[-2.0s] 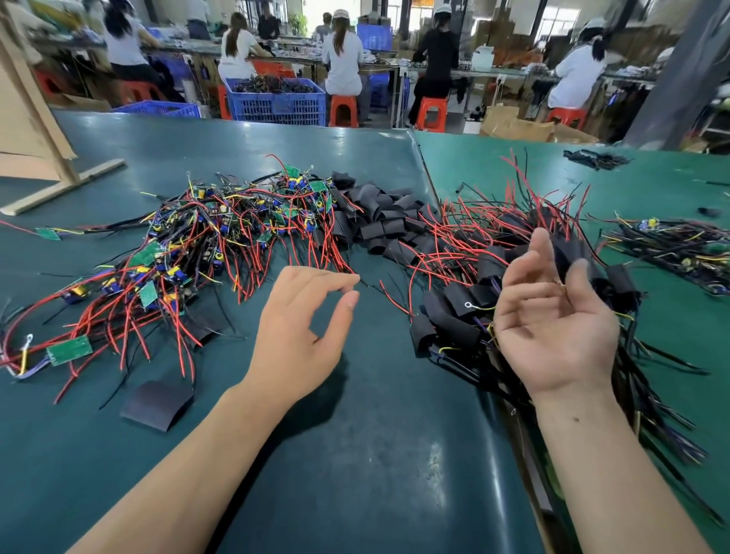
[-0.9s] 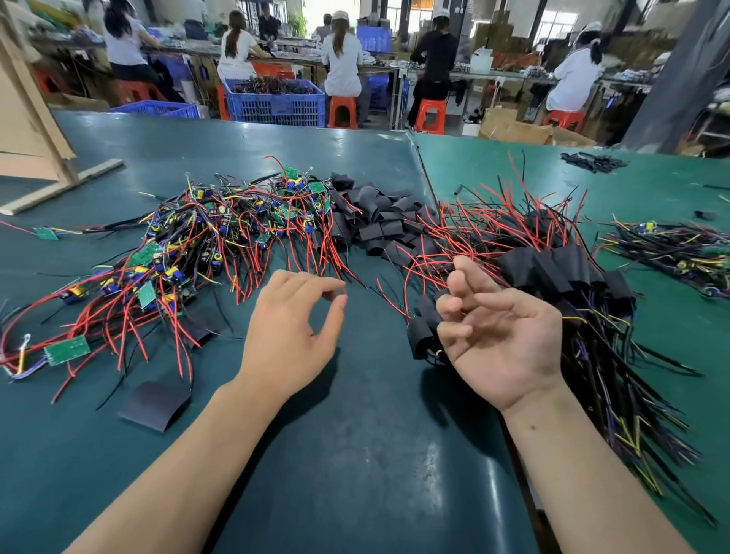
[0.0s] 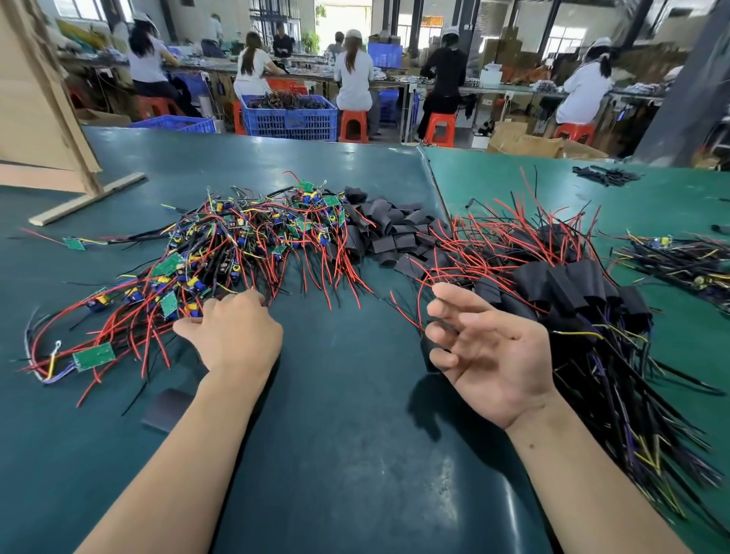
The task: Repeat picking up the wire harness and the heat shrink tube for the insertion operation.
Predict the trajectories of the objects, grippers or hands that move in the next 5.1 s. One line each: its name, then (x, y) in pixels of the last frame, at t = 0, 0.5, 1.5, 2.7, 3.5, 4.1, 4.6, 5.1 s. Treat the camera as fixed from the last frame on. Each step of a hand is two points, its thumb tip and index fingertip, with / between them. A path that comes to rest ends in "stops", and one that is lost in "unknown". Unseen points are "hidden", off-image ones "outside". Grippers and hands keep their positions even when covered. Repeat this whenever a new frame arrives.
wire harness with circuit board: (222, 303) (283, 270) (415, 303) (447, 313) (483, 290) (496, 289) (519, 285) (489, 294)
black heat shrink tube: hidden hidden hidden hidden hidden (399, 257) (345, 234) (348, 325)
left hand: (251, 313)/(259, 314) (305, 287)/(305, 291) (353, 289)/(360, 303) (383, 319)/(380, 327) (396, 245)/(399, 239) (405, 273)/(399, 257) (349, 240)/(347, 229) (344, 341)/(352, 318)
right hand: (459, 323)/(430, 293) (450, 324)/(424, 296) (431, 296)/(424, 284) (437, 293)/(432, 300) (464, 292)/(491, 283) (509, 272)/(504, 268) (494, 280)/(505, 266) (456, 289)/(471, 280)

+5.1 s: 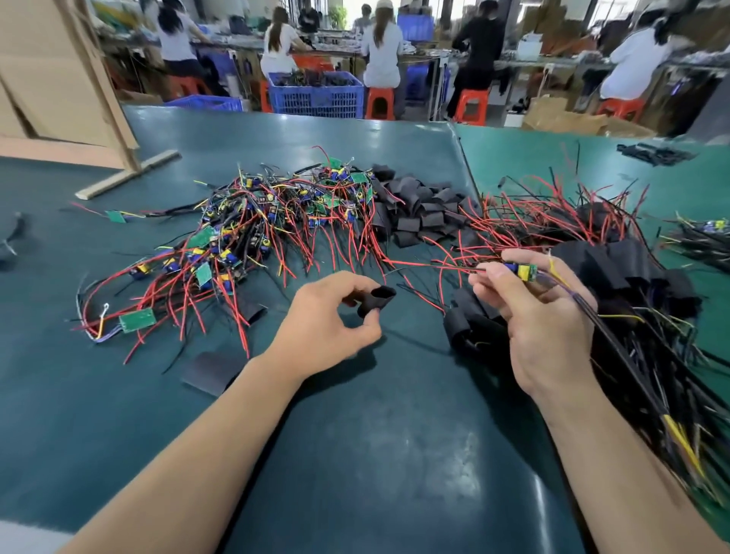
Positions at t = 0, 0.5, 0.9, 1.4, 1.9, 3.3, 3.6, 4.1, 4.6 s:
wire harness with circuit board: (524, 272) (527, 263) (489, 277) (487, 281) (548, 256) (468, 283) (463, 285) (445, 292) (442, 287)
black heat shrink tube: (375, 299) (371, 290) (381, 297) (410, 304) (393, 291) (406, 304) (418, 304) (413, 306) (413, 298)
left hand: (371, 315)/(380, 293) (370, 307)/(378, 282) (378, 316)/(384, 288) (400, 322)/(407, 289) (388, 310)/(390, 280) (404, 322)/(408, 288) (413, 323)/(416, 287) (424, 322)/(420, 282) (425, 314)/(419, 264)
right hand: (488, 266)/(505, 256) (494, 262)/(511, 252) (463, 283)/(474, 276) (450, 289)/(458, 279) (510, 254)/(518, 249) (467, 265)/(437, 288) (461, 272)/(458, 268) (447, 283)/(451, 292) (444, 288)/(444, 288)

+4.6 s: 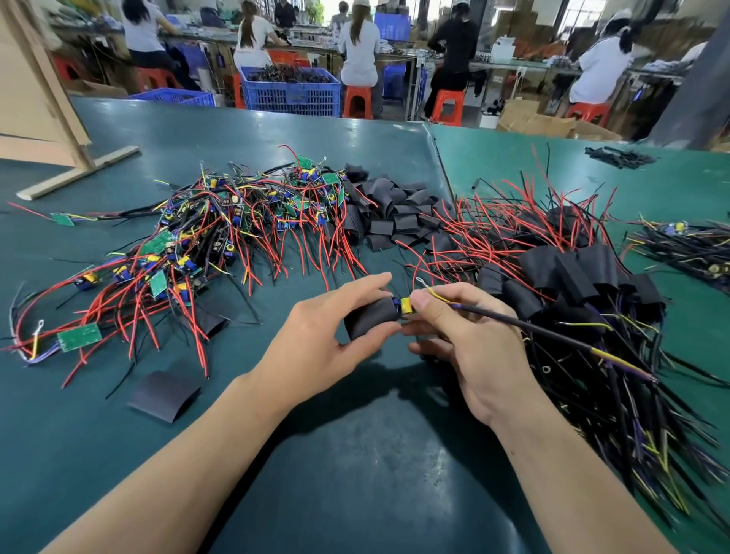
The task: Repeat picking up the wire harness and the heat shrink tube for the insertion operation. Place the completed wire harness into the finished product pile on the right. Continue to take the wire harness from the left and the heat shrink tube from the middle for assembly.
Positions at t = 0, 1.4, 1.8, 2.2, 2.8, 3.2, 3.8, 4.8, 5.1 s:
wire harness with circuit board: (403, 305) (460, 270) (579, 247) (598, 268) (598, 268) (598, 268) (598, 268) hidden hidden
black heat shrink tube: (372, 318) (452, 269) (573, 245) (598, 270) stops
wire harness with circuit board: hidden hidden hidden hidden (181, 274) (203, 254) (268, 304) (453, 291) (465, 289)
left hand: (394, 324)/(387, 272) (399, 323)/(371, 260) (362, 287)/(357, 262) (355, 279)/(351, 263) (205, 306)/(188, 282) (213, 251)/(197, 224) (289, 289)/(259, 288) (320, 295)/(312, 292) (239, 325)/(218, 308)
right hand: (414, 297)/(414, 297) (456, 270)/(460, 273) (595, 262)/(564, 259) (590, 262)/(571, 251) (481, 269)/(463, 265) (473, 274)/(453, 271) (460, 283)/(442, 282) (451, 289)/(433, 269) (470, 289)/(443, 265)

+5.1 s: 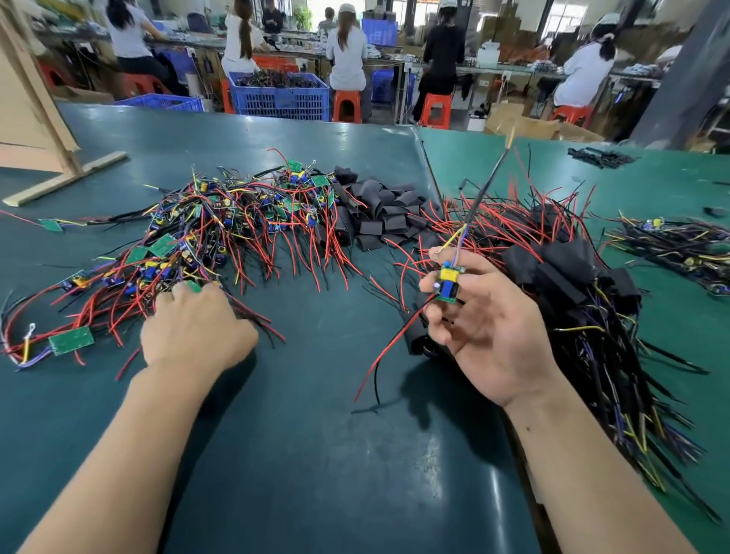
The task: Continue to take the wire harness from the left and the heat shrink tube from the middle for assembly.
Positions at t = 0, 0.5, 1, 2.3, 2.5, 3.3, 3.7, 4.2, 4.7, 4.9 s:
wire harness with circuit board: (448, 282) (454, 281) (453, 282) (483, 277) (476, 279) (407, 294) (402, 298) (396, 299) (379, 302) (378, 308)
black heat shrink tube: (209, 318) (223, 311) (237, 304) (324, 282) (334, 293) (365, 305) (366, 303) (372, 303) (370, 303) (370, 309)
left hand: (231, 325)/(209, 309) (227, 289)/(230, 290) (257, 315)/(251, 295) (333, 289)/(316, 258) (342, 308)/(337, 270) (375, 318)/(373, 281) (377, 316)/(372, 280) (384, 315)/(377, 279) (381, 314)/(376, 275) (386, 318)/(384, 285)
right hand: (453, 283)/(427, 260) (459, 280)/(431, 257) (461, 281)/(433, 257) (452, 274)/(462, 265) (442, 278)/(451, 267) (421, 283)/(426, 279) (417, 292)/(420, 286) (402, 294)/(412, 299) (401, 299)/(393, 299) (390, 303)/(386, 291)

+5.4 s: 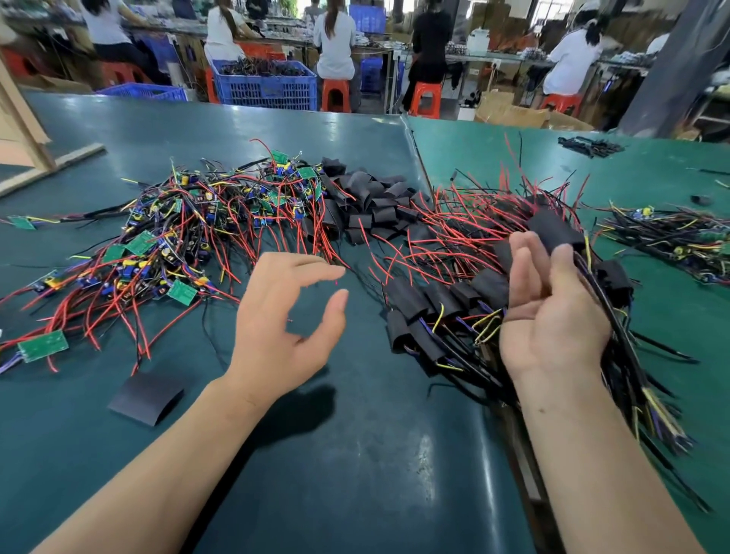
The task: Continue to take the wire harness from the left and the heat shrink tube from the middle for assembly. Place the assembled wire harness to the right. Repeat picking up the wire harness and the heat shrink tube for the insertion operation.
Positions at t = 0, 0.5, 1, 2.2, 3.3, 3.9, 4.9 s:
wire harness with circuit board: (555, 232) (575, 227) (537, 244) stops
black heat shrink tube: (554, 231) (576, 226) (532, 256) stops
wire harness with circuit board: (181, 292) (181, 292) (181, 292) (199, 283) (464, 262) (453, 278) (403, 300)
black heat shrink tube: (146, 399) (146, 399) (146, 399) (146, 399) (146, 399) hidden (289, 344)
left hand: (339, 287)/(339, 269) (317, 278)/(324, 274) (305, 276)/(312, 267) (222, 277)/(192, 265) (280, 300)/(266, 283) (230, 328)/(175, 316) (306, 352)/(306, 318)
right hand: (555, 245)/(527, 242) (565, 251)/(531, 237) (538, 241)/(520, 263) (427, 270)/(414, 296) (484, 245)/(453, 245) (468, 266)/(432, 236) (406, 304)/(431, 251)

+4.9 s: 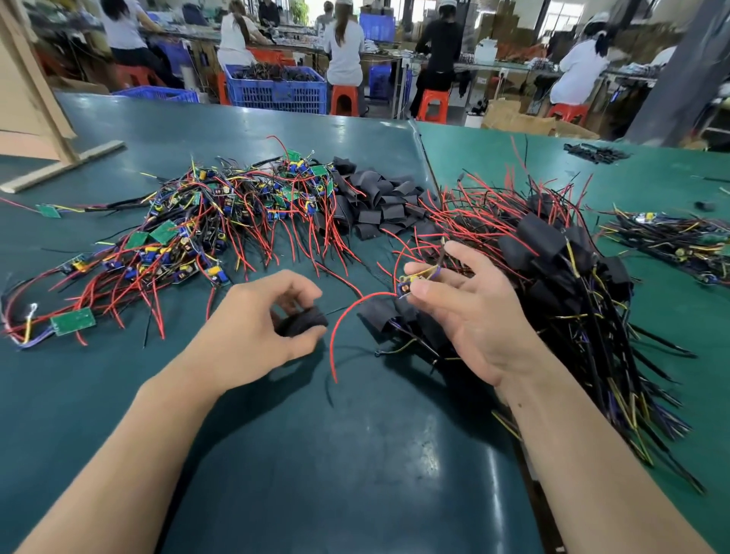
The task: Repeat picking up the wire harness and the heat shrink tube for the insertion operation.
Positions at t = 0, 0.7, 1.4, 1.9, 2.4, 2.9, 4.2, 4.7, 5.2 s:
wire harness with circuit board: (411, 284) (454, 237) (435, 246) (427, 252) (428, 256) (400, 281) (348, 294) (326, 277) (357, 301)
black heat shrink tube: (302, 323) (318, 311) (307, 298) (305, 297) (291, 285) (331, 308) (329, 299) (316, 282) (346, 304)
left hand: (317, 335)/(318, 302) (330, 325)/(320, 284) (327, 308)/(295, 255) (325, 303)/(291, 251) (314, 291)/(275, 241) (349, 319)/(337, 271) (351, 305)/(339, 281) (338, 285)/(323, 270) (365, 310)/(355, 288)
right hand: (413, 291)/(438, 242) (452, 247)/(470, 224) (442, 255)/(448, 241) (430, 263)/(441, 252) (433, 264)/(442, 254) (402, 290)/(402, 259) (381, 293)/(380, 282) (371, 302)/(371, 306) (395, 272)/(396, 278)

